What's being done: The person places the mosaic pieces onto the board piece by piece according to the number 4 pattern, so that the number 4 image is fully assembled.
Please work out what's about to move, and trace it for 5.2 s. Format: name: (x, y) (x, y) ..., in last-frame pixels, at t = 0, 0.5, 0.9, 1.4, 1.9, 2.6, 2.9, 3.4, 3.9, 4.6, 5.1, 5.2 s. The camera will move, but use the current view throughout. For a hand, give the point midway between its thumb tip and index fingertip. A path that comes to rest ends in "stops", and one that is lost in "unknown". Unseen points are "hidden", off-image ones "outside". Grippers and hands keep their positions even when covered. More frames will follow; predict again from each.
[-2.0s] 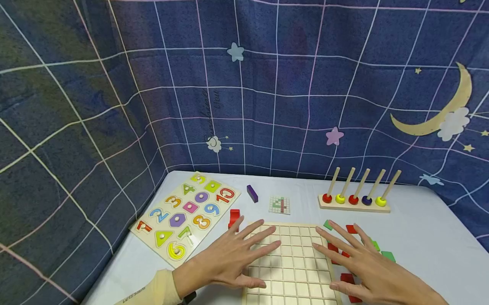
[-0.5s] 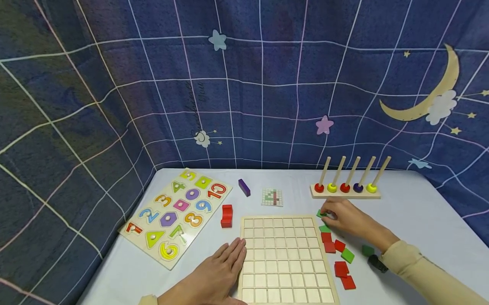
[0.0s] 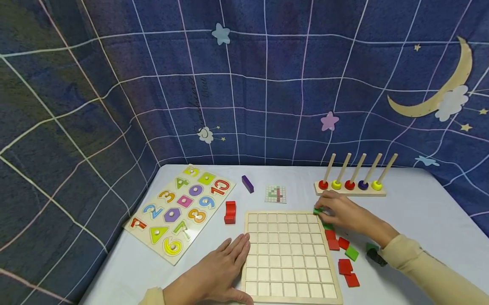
green square mosaic tile: (318, 212) (296, 217) stops
green square mosaic tile: (329, 227) hidden hidden hidden hidden (329, 228) (329, 227) (314, 224) (293, 224) (284, 227) stops
right hand: (312, 213) (292, 218) (288, 219) (288, 221) (296, 224) (322, 231) (321, 229) (307, 225) (289, 226) (278, 230) stops

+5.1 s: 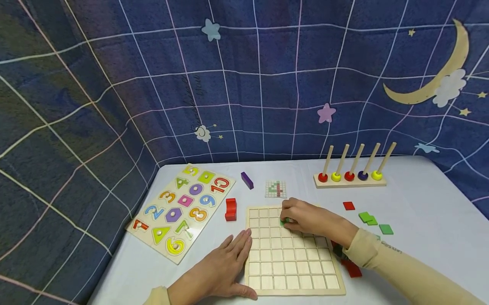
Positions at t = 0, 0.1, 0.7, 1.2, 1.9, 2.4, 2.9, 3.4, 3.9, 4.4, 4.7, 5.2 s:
light green square mosaic tile: (352, 244) (352, 244) (352, 244) (352, 244) (354, 244) (355, 243) (335, 239) (304, 240) (280, 234) (273, 231) stops
right hand: (279, 226) (279, 225) (302, 224) (330, 233) (345, 250) (345, 250) (328, 243) (298, 243) (276, 237) (273, 235) stops

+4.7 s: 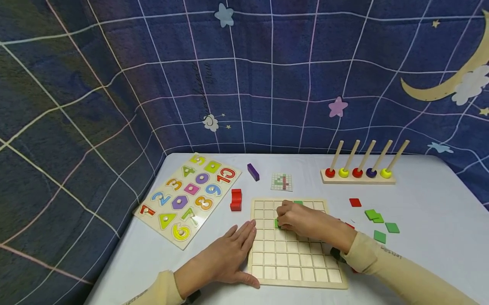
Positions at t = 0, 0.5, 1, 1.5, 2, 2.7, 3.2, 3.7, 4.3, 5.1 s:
light green square mosaic tile: (371, 214) (371, 214) (371, 214) (371, 214) (371, 214) (374, 214) (339, 212) (297, 219) (272, 232) (272, 233)
right hand: (278, 227) (275, 226) (293, 225) (320, 224) (357, 218) (358, 219) (330, 216) (289, 222) (266, 235) (265, 239)

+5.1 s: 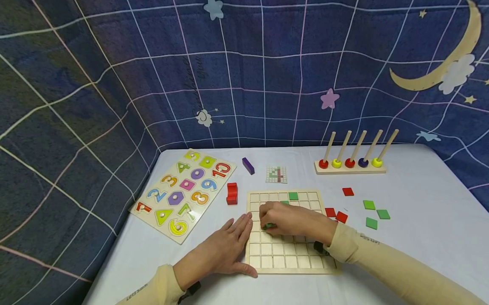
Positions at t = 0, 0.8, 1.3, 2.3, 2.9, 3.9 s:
right hand: (261, 231) (257, 229) (266, 211) (325, 201) (372, 215) (375, 218)

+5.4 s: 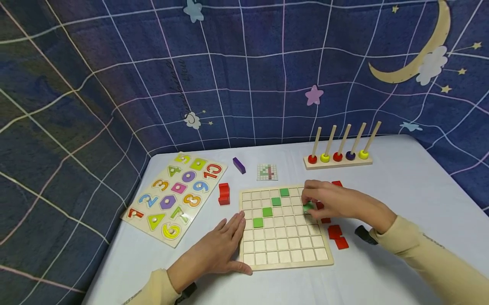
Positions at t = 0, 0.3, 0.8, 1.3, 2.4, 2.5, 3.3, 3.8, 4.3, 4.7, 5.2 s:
green square mosaic tile: (309, 208) (281, 224) (261, 231) stops
light green square mosaic tile: (357, 195) (357, 195) (357, 195) (357, 195) (357, 195) (357, 195) (357, 195) (356, 196) (348, 197) (324, 207) (290, 223)
right hand: (302, 210) (277, 226) (258, 234) (253, 235) (286, 221) (292, 219) (345, 198) (349, 200) (339, 203) (318, 211) (286, 225)

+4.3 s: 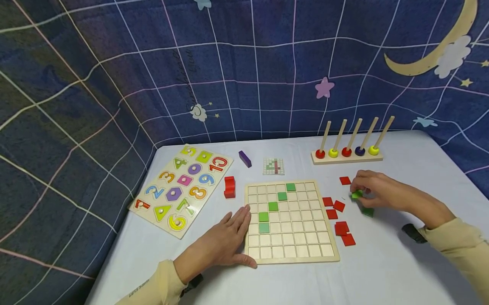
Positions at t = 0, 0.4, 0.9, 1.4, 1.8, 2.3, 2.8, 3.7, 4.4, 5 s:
light green square mosaic tile: (357, 195) (332, 204) (297, 220) (280, 227) (275, 228) stops
green square mosaic tile: (368, 211) (368, 211) (368, 211) (368, 211) (368, 211) (368, 211) (368, 211) (368, 211) (360, 208) (332, 215)
right hand: (347, 200) (326, 208) (292, 221) (276, 230) (272, 232) (274, 234) (289, 230) (359, 219) (358, 216) (330, 221)

